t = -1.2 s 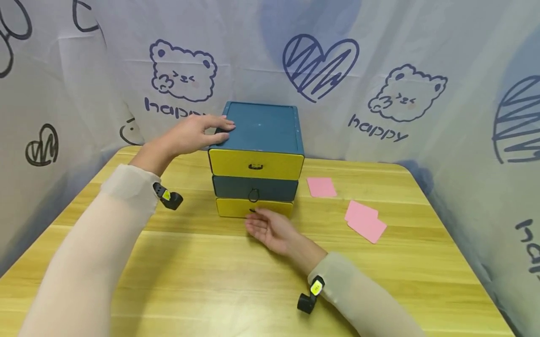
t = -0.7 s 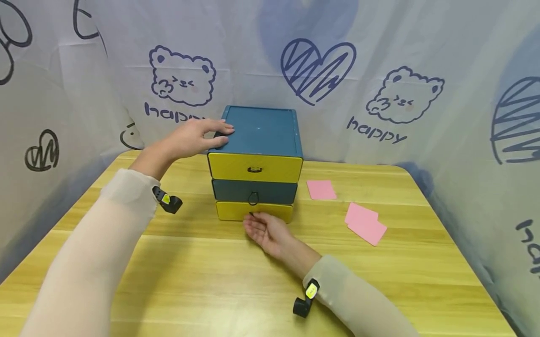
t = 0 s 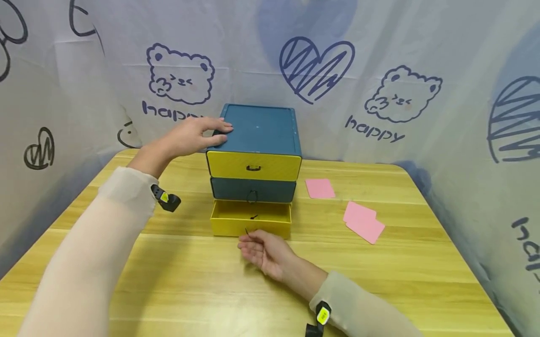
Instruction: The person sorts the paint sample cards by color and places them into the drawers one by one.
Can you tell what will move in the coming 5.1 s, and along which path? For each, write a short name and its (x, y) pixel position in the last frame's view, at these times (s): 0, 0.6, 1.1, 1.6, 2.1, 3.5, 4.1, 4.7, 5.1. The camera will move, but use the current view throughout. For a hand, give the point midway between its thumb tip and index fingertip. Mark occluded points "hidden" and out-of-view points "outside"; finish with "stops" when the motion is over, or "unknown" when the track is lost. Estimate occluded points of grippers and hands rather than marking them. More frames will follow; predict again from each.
yellow plastic drawer: (251, 226) (250, 234) (249, 240) stops
pink sample card: (365, 226) (365, 226) (365, 226) (365, 226) (365, 226) (363, 223) (352, 216) (305, 220) (274, 221)
right hand: (245, 232) (245, 247) (245, 255) (260, 250) (295, 241) (357, 221) (346, 213) (302, 218) (273, 221)

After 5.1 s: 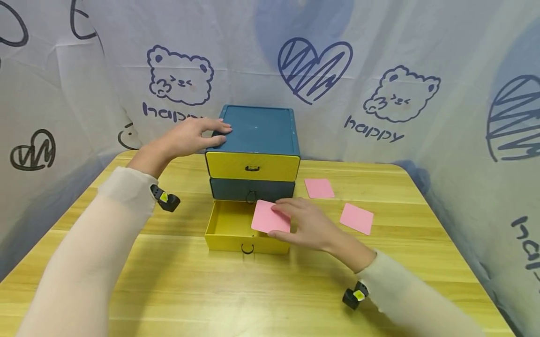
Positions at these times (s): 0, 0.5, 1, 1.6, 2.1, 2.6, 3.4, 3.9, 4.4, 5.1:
pink sample card: (357, 218) (357, 218) (357, 218) (357, 218) (357, 218) (354, 215) (353, 216) (324, 214) (281, 220) (241, 218)
right hand: (270, 218) (260, 218) (273, 214) (320, 207) (345, 210) (348, 212) (343, 212) (319, 212) (275, 217) (239, 217)

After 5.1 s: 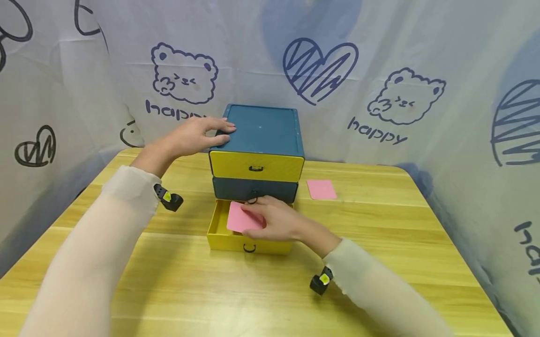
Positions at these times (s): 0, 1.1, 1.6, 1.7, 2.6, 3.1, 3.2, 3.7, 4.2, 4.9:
pink sample card: (321, 189) (321, 189) (321, 189) (321, 189) (318, 187) (316, 187) (314, 188) (315, 192) (313, 194) (310, 196)
right hand: (242, 217) (255, 217) (291, 210) (298, 206) (315, 185) (313, 187) (312, 187) (313, 191) (311, 195) (309, 195)

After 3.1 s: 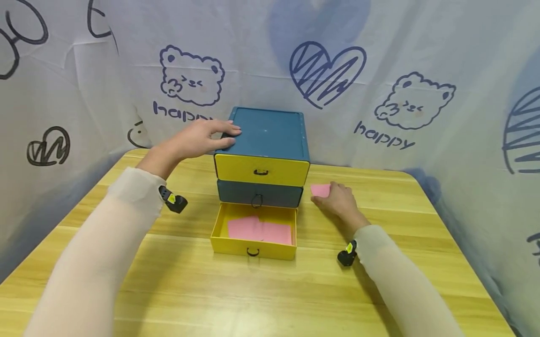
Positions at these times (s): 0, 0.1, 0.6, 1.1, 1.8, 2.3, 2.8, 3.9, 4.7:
pink sample card: (321, 191) (319, 191) (320, 195) (318, 197) (315, 199) (314, 198) (313, 197) (317, 215) (272, 226)
right hand: (318, 190) (316, 191) (318, 195) (316, 198) (314, 199) (314, 198) (311, 197) (312, 213) (269, 224)

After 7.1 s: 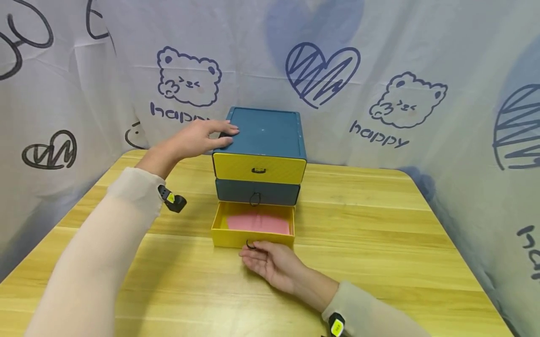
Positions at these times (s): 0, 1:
yellow plastic drawer: (252, 238) (257, 213)
right hand: (249, 240) (252, 219)

